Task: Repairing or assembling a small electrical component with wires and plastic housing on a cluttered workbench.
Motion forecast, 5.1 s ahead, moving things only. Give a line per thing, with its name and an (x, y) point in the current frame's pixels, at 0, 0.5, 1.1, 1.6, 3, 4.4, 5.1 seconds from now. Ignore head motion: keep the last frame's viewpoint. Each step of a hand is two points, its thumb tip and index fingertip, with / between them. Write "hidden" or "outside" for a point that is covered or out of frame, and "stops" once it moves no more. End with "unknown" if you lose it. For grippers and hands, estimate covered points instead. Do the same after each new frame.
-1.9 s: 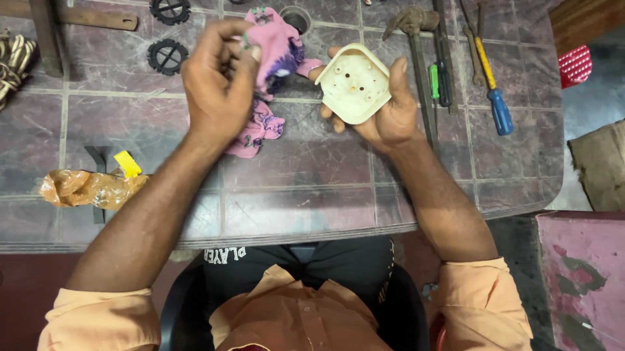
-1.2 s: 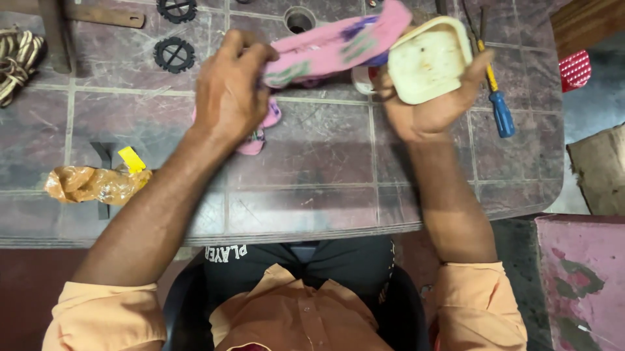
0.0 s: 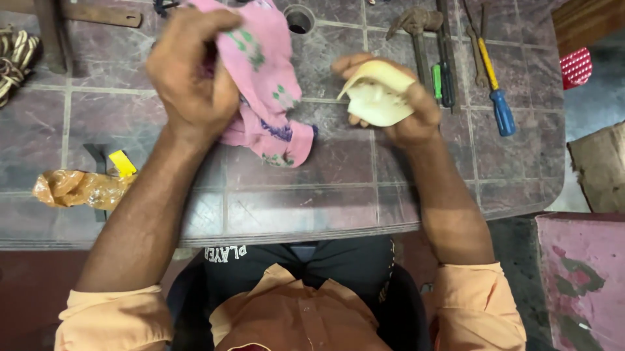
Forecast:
cream plastic housing: (378, 94) (362, 98) (330, 113) (359, 81) (346, 103) (348, 100) (342, 99)
pink patterned cloth: (262, 83) (287, 96) (283, 114) (284, 120) (289, 140) (295, 145) (297, 145)
left hand: (228, 41)/(232, 20) (294, 67)/(248, 43) (277, 61)/(282, 73) (283, 75)/(274, 56) (322, 126)/(326, 115) (328, 133)/(332, 128) (325, 135)/(322, 127)
right hand: (416, 94)/(343, 79) (397, 97)/(331, 76) (350, 133)/(306, 94) (406, 61)/(338, 56) (367, 102)/(332, 56) (377, 102)/(334, 55) (365, 103)/(333, 55)

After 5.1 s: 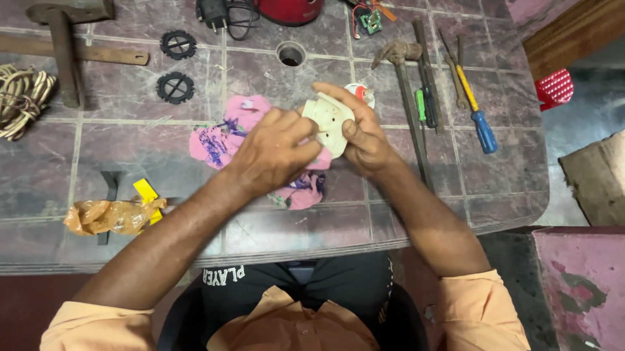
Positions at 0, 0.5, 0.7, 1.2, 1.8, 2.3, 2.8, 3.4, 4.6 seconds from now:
left hand: (314, 158)/(311, 150) (320, 156)/(312, 140) (315, 154)/(308, 127) (305, 154)/(324, 148) (317, 161)/(315, 140) (314, 164)/(302, 120) (313, 161)/(314, 157) (311, 154)/(323, 152) (311, 155)/(314, 151)
right hand: (348, 127)/(318, 85) (351, 126)/(321, 80) (355, 128)/(329, 75) (354, 125)/(322, 81) (351, 125)/(326, 77) (352, 131)/(333, 72) (355, 128)/(315, 90) (357, 124)/(318, 84) (348, 125)/(315, 82)

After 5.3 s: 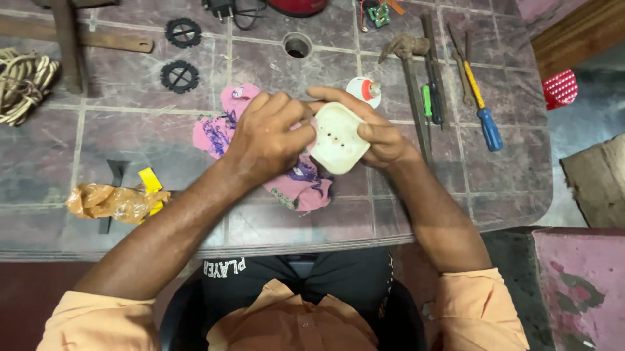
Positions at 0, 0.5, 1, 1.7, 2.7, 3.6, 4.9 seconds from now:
cream plastic housing: (338, 137) (335, 107) (332, 110) (339, 119) (336, 107) (330, 121) (319, 129)
pink patterned cloth: (293, 169) (276, 136) (292, 155) (294, 157) (295, 159) (285, 147) (284, 164)
left hand: (304, 131)/(303, 135) (260, 80)/(247, 73) (313, 144)/(316, 96) (322, 159)/(317, 111) (322, 146)/(308, 134) (295, 102)/(276, 90) (291, 105)/(287, 97)
right hand: (365, 132)/(312, 89) (342, 139)/(341, 62) (333, 145)/(335, 72) (346, 155)/(336, 81) (347, 136)/(337, 68) (359, 129)/(324, 84) (342, 144)/(315, 90)

